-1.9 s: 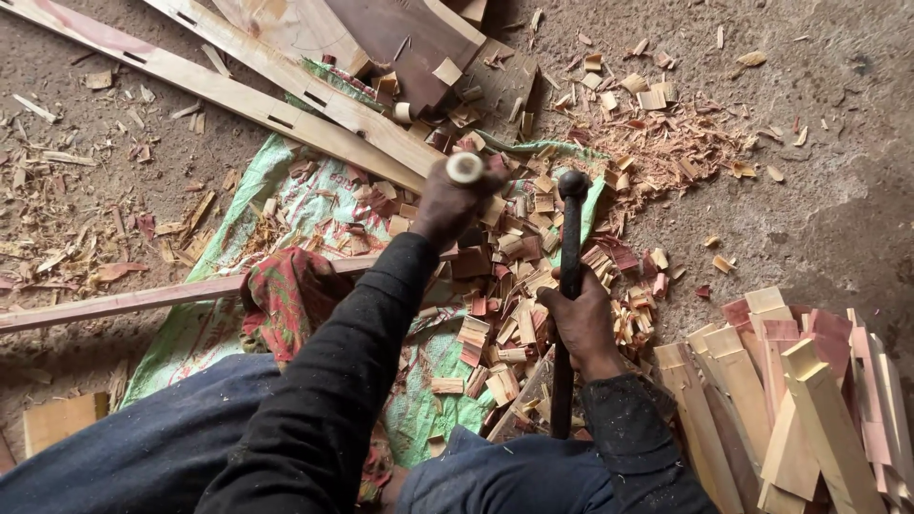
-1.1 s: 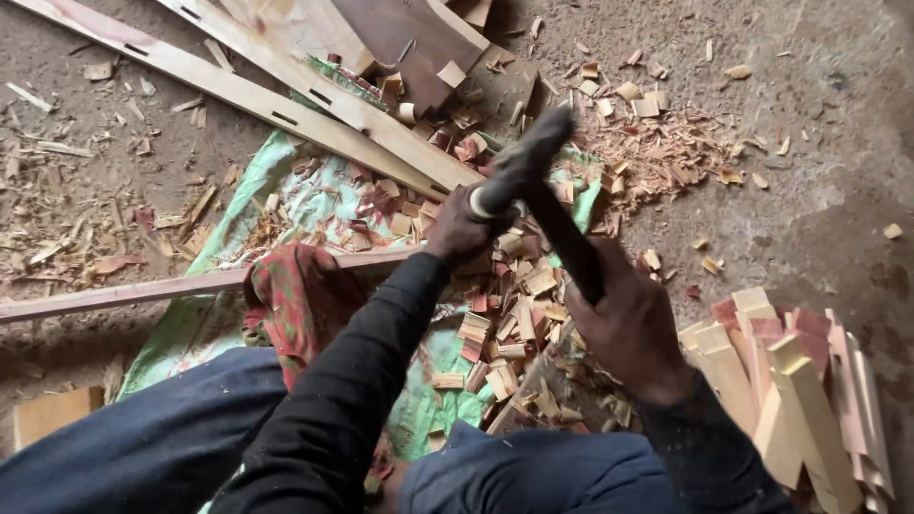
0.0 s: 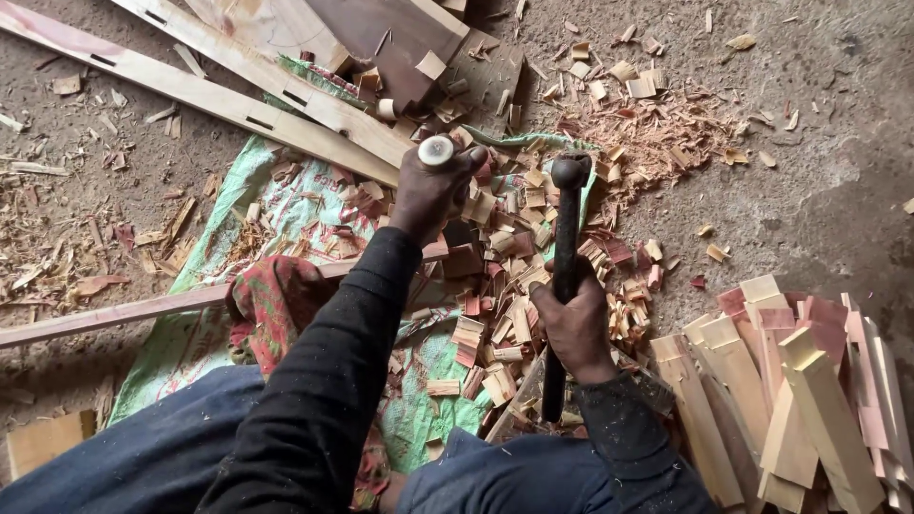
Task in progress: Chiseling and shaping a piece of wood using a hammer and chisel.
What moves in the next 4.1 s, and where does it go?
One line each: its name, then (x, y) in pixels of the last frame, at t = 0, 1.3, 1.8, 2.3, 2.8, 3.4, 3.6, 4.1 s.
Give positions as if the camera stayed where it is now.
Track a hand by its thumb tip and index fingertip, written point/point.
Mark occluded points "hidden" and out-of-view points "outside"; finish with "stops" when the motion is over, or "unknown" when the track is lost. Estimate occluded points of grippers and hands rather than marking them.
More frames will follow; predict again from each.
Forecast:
dark metal hammer: (566, 246) (585, 223) (524, 257) (525, 247) (574, 255) (567, 254) (587, 239) (538, 229)
wooden-handled chisel: (436, 160) (481, 210) (475, 238) (479, 234) (439, 172) (428, 181) (457, 198) (451, 201)
left hand: (483, 155)/(467, 171) (509, 222)/(503, 205) (503, 234)/(502, 203) (498, 271)/(491, 206) (486, 168)/(470, 162) (475, 173)/(457, 182) (493, 197)/(485, 193) (484, 201)/(478, 197)
right hand: (537, 288)/(549, 280) (568, 284)/(589, 272) (546, 302)/(560, 271) (538, 294)/(549, 271) (544, 292)/(562, 291) (542, 295)/(555, 291) (560, 288)/(574, 276) (553, 321)/(564, 294)

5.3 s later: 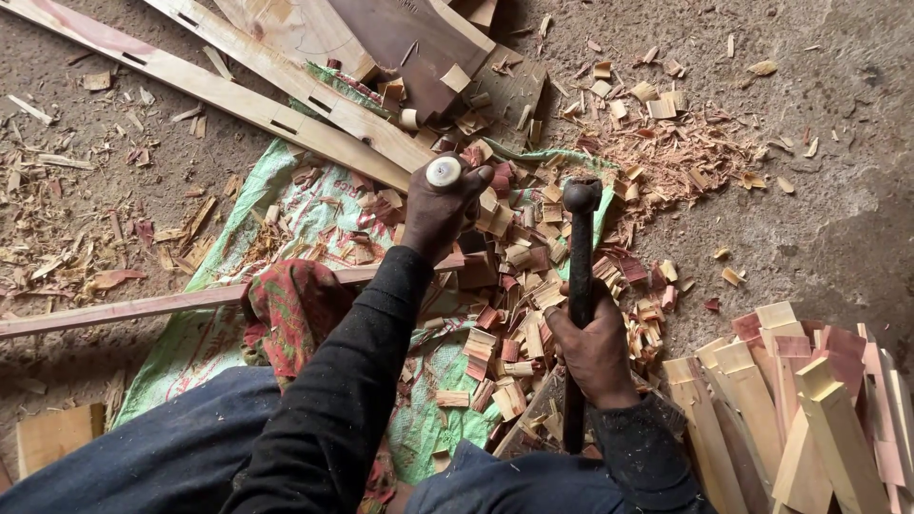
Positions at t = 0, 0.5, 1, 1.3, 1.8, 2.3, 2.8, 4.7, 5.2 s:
dark metal hammer: (580, 271) (574, 269) (601, 206) (535, 224) (539, 219) (568, 273) (564, 279) hidden hidden
wooden-handled chisel: (443, 180) (457, 180) (466, 189) (473, 207) (472, 205) (471, 200) (543, 310) hidden hidden
long narrow mortised wooden rail: (217, 297) (217, 297) (217, 297) (217, 297) (217, 297) (217, 297) (217, 297) (214, 295) outside
left hand: (490, 171)/(473, 186) (501, 177)/(485, 184) (505, 186)/(500, 189) (502, 202)/(497, 176) (501, 217)/(496, 192) (507, 189)/(497, 191) (529, 295)/(554, 264) (172, 276)/(152, 308) outside
right hand: (552, 312)/(560, 297) (549, 313)/(557, 294) (576, 269)/(601, 256) (575, 269)/(575, 259) (555, 275)/(566, 229) (549, 304)/(560, 277) (550, 264)/(532, 248) unknown

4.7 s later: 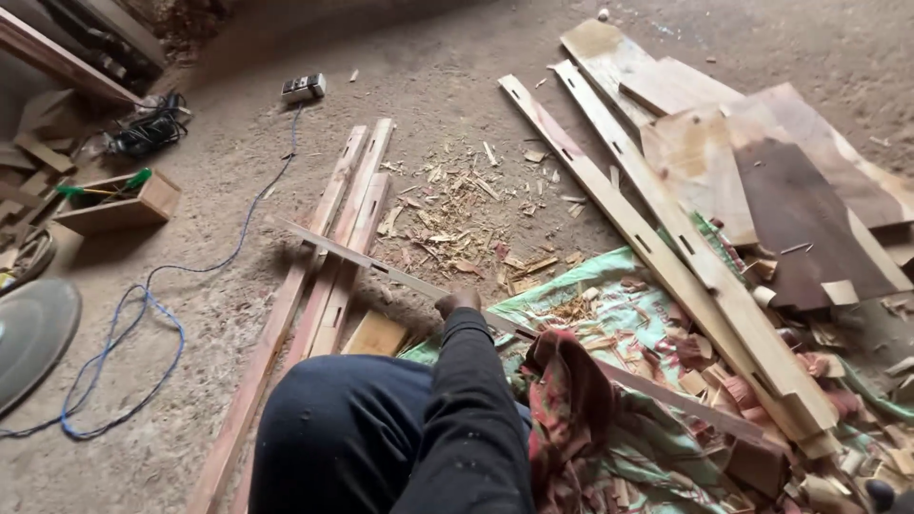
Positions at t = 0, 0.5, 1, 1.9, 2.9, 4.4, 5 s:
wooden-handled chisel: hidden hidden outside outside (802, 381) (778, 387) (822, 422)
long narrow mortised wooden rail: (493, 320) (554, 64) (521, 192) (493, 303) (538, 320) stops
left hand: (473, 290)/(446, 300) (535, 30)/(496, 3) unknown

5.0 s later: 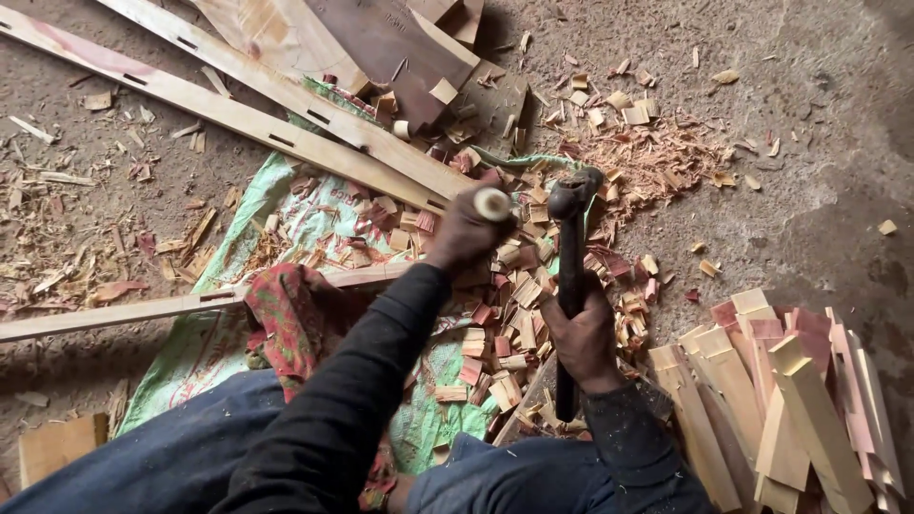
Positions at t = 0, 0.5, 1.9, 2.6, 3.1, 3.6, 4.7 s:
dark metal hammer: (571, 264) (526, 266) (590, 264) (585, 265) (580, 266) (518, 250) (586, 263)
wooden-handled chisel: (490, 210) (471, 242) (456, 186) (466, 175) (469, 172) (457, 233) (455, 222)
left hand: (514, 217)/(510, 197) (518, 228)/(517, 192) (498, 180)/(491, 183) (505, 175)/(494, 177) (505, 176)/(498, 176) (502, 228)/(494, 198) (495, 223)/(478, 226)
right hand: (548, 298)/(561, 299) (558, 290)/(568, 288) (554, 289)/(570, 293) (553, 292)/(567, 287) (552, 294)/(565, 287) (551, 289)/(554, 273) (554, 284)/(572, 280)

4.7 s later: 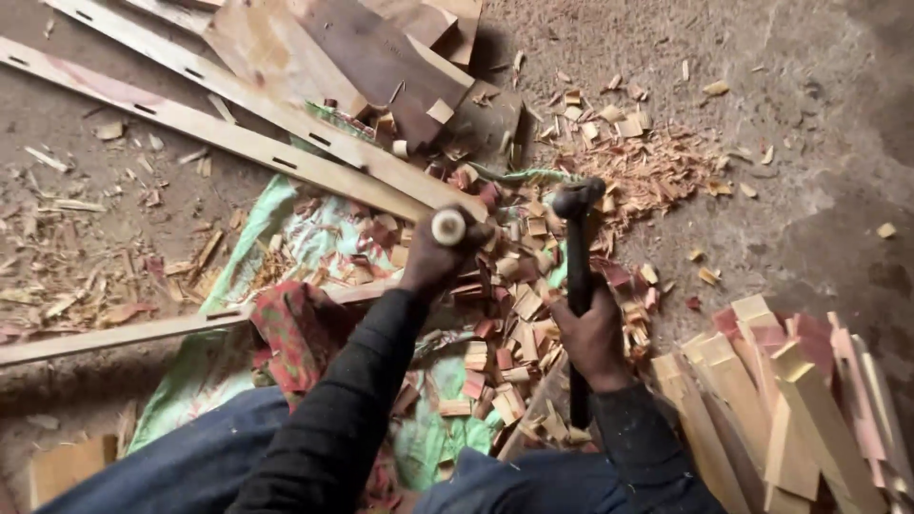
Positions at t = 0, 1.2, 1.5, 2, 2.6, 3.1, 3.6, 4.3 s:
dark metal hammer: (578, 268) (525, 261) (515, 267) (564, 268) (569, 261) (599, 244) (524, 219) (550, 279)
wooden-handled chisel: (448, 231) (461, 248) (473, 279) (492, 330) (447, 195) (445, 202) (456, 220) (421, 200)
left hand: (488, 231)/(471, 234) (501, 246)/(502, 218) (490, 250)/(484, 213) (507, 322)/(510, 306) (488, 192)/(474, 181) (486, 197)/(477, 194) (490, 237)/(483, 213) (458, 192)/(445, 196)
right hand: (548, 290)/(566, 286) (549, 301)/(558, 282) (557, 306)/(549, 276) (543, 293)/(554, 275) (546, 292)/(559, 289) (565, 278)/(578, 267) (541, 283)/(545, 255) (526, 310)/(533, 285)

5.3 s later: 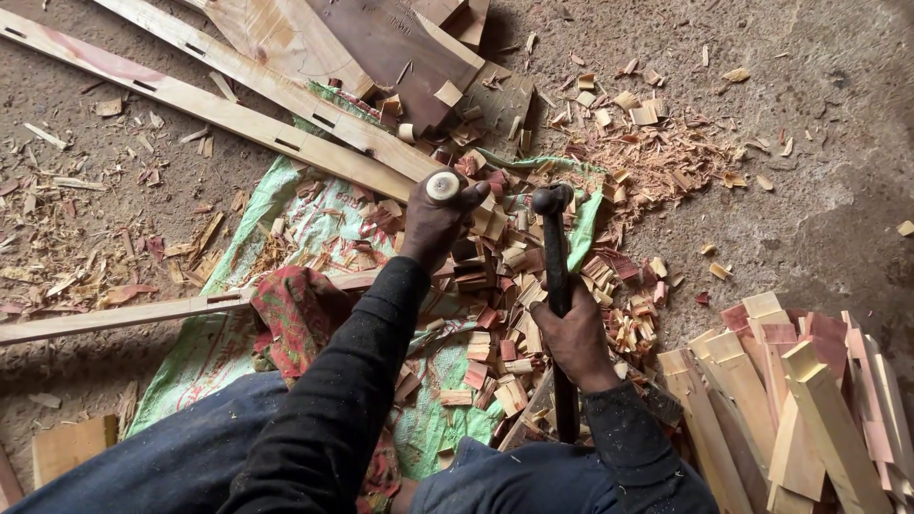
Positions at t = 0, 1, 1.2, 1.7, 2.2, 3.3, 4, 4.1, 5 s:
dark metal hammer: (556, 274) (515, 239) (545, 239) (511, 251) (543, 255) (556, 224) (544, 250) (559, 251) (578, 267)
wooden-handled chisel: (443, 194) (466, 231) (466, 220) (467, 239) (402, 187) (457, 206) (435, 186) (402, 176) (556, 284)
left hand: (486, 187)/(466, 198) (486, 221)/(484, 198) (496, 227)/(495, 208) (487, 233)/(488, 197) (430, 170)/(422, 178) (495, 201)/(485, 203) (465, 178)/(455, 177) (439, 159)/(428, 163) (403, 274)/(389, 261)
right hand: (536, 307)/(549, 300) (558, 280)/(557, 252) (546, 273)/(546, 247) (559, 286)/(549, 254) (536, 293)/(545, 261) (548, 264)/(556, 249) (535, 287)/(546, 260) (547, 283)/(556, 267) (548, 259)/(550, 245)

